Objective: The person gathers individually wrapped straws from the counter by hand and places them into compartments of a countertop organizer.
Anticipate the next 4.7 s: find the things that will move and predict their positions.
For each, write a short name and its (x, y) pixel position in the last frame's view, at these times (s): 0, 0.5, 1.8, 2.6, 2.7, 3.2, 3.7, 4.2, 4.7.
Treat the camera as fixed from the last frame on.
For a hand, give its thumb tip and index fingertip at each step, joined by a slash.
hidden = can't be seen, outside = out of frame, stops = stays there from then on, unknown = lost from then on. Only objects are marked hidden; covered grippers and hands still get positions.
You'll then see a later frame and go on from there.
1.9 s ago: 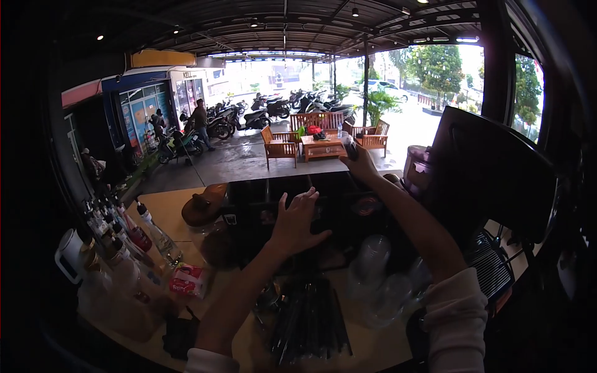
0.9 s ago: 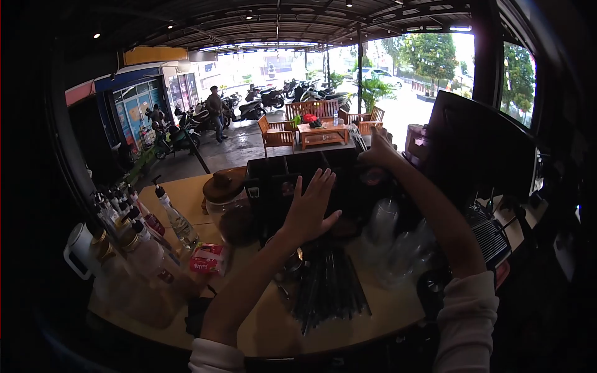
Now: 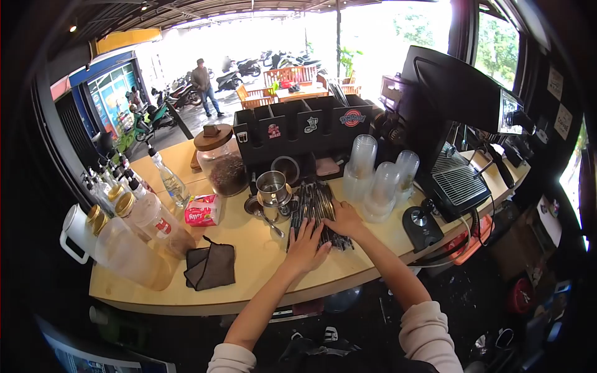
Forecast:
large bunch of wrapped black straws: (319, 207) (319, 207) (328, 206) (332, 205) (332, 204) (329, 175) (244, 212) (235, 222) (229, 213)
left hand: (328, 244)/(320, 223) (336, 244)/(327, 226) (338, 245)/(330, 229) (347, 239)/(337, 217) (348, 240)/(340, 218) (341, 220)/(329, 201) (278, 227)/(270, 234) (247, 232)/(244, 237) (245, 228)/(242, 232)
right hand: (325, 221)/(336, 198) (336, 223)/(341, 202) (346, 223)/(350, 205) (352, 227)/(357, 219) (350, 226)/(356, 219) (342, 216)/(343, 199) (260, 256)/(252, 233) (261, 261)/(250, 242) (240, 269)/(239, 257)

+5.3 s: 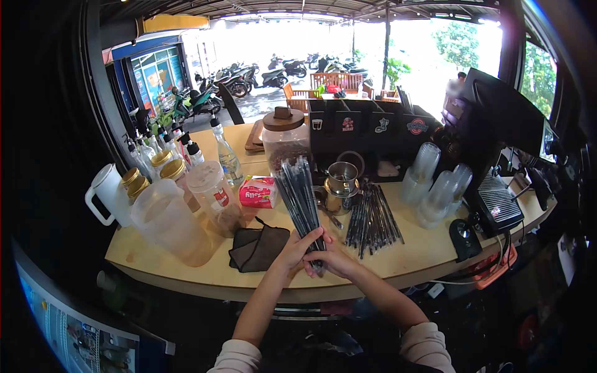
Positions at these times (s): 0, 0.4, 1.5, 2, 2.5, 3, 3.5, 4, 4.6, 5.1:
large bunch of wrapped black straws: (302, 207) (300, 211) (306, 210) (307, 208) (311, 206) (314, 210) (288, 204) (316, 207) stops
left hand: (319, 229)/(324, 230) (316, 236)/(320, 237) (319, 234)/(318, 230) (322, 234)/(319, 230) (326, 233)/(324, 227) (326, 233)/(327, 230) (309, 221)/(312, 224) (322, 220)/(325, 228) (331, 227)/(332, 230) (332, 231)/(331, 235)
right hand: (307, 256)/(309, 233) (322, 231)/(321, 220) (324, 216)/(327, 218) (325, 214)/(331, 218) (329, 216)/(333, 217) (329, 221)/(329, 219) (344, 211)/(343, 210) (342, 228)/(332, 213) (340, 227)/(330, 208) (338, 217)/(332, 203)

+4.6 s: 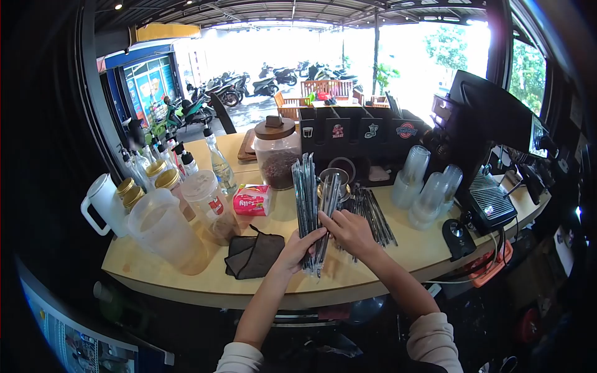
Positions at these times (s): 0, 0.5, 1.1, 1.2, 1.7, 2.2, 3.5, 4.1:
large bunch of wrapped black straws: (311, 210) (311, 209) (309, 213) (306, 213) (300, 212) (302, 210) (333, 205) (390, 192)
left hand: (323, 231)/(325, 234) (325, 235)/(324, 240) (322, 238)/(320, 247) (319, 236)/(320, 243) (315, 239)/(321, 243) (311, 233)/(320, 235) (347, 226)/(349, 224) (399, 215)/(399, 206)
right hand: (333, 231)/(322, 212) (330, 221)/(324, 208) (330, 210)/(326, 194) (332, 208)/(327, 192) (318, 221)/(315, 208) (324, 217)/(322, 217) (363, 194)/(366, 198) (413, 181)/(410, 181)

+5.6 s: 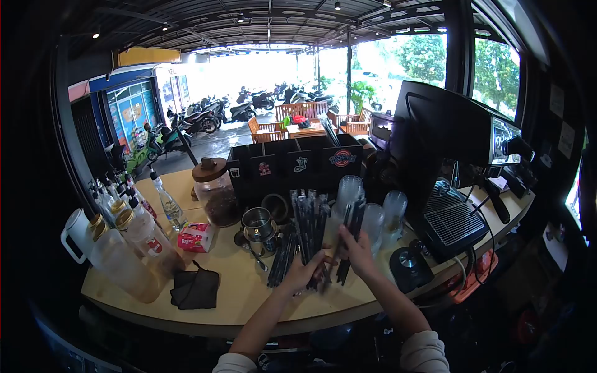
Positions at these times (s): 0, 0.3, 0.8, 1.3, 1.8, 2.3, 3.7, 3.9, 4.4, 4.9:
large bunch of wrapped black straws: (312, 231) (307, 232) (310, 236) (304, 241) (299, 246) (298, 245) (266, 237) (302, 243) (318, 239) (314, 239)
left hand: (322, 250)/(329, 253) (322, 250)/(329, 258) (326, 255)/(332, 254) (321, 256)/(322, 250) (319, 261)/(321, 251) (320, 259)/(324, 251) (292, 242)/(302, 243) (308, 238)/(319, 240) (329, 257)/(335, 259) (317, 253)/(329, 256)
right hand: (340, 230)/(338, 237) (336, 228)/(338, 237) (331, 237)/(337, 239) (336, 238)/(336, 232) (326, 241)/(332, 235) (325, 238)/(331, 236) (337, 233)/(338, 227) (324, 267)/(316, 256) (337, 236)/(336, 233) (340, 230)/(341, 233)

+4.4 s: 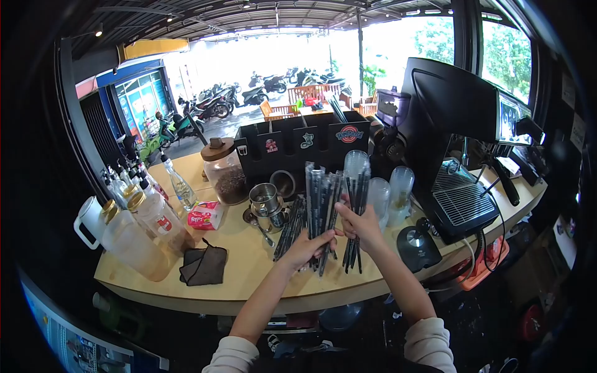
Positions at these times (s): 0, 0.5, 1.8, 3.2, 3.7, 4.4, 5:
large bunch of wrapped black straws: (320, 211) (316, 211) (306, 227) (330, 218) (335, 211) (359, 204) (350, 212)
left hand: (332, 230)/(338, 232) (319, 225)/(332, 229) (307, 217)/(319, 219) (303, 235)/(314, 235) (300, 232)/(311, 230) (297, 224)/(304, 219) (303, 229)/(317, 223)
right hand: (338, 208)/(338, 206) (342, 202)/(343, 206) (327, 245)/(318, 235) (318, 205)/(322, 213) (316, 207)/(320, 212) (337, 197)/(340, 193) (330, 207)/(333, 205)

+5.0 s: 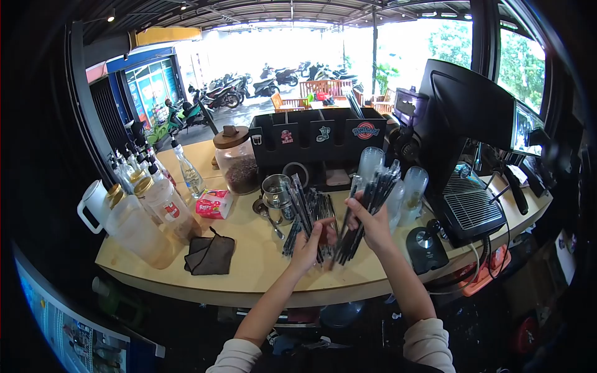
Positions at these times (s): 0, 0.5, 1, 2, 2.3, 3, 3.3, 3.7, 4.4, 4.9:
large bunch of wrapped black straws: (367, 209) (358, 211) (356, 208) (352, 208) (346, 215) (367, 203) (368, 211) (351, 206) (368, 190) (379, 140)
left hand: (318, 222)/(331, 218) (318, 226)/(329, 237) (323, 222)/(340, 231) (303, 216)/(317, 207) (306, 197)/(307, 176) (382, 212)/(376, 188) (382, 216)/(376, 210) (366, 210)/(363, 207) (380, 211)/(373, 196) (375, 175)/(366, 156)
right hand: (348, 202)/(351, 200) (340, 204)/(341, 199) (337, 204)/(341, 205) (334, 219)/(339, 212) (330, 228)/(338, 226) (355, 208)/(356, 201) (355, 220)/(364, 205) (368, 208)/(376, 184) (356, 179)/(364, 160) (368, 122)/(372, 125)

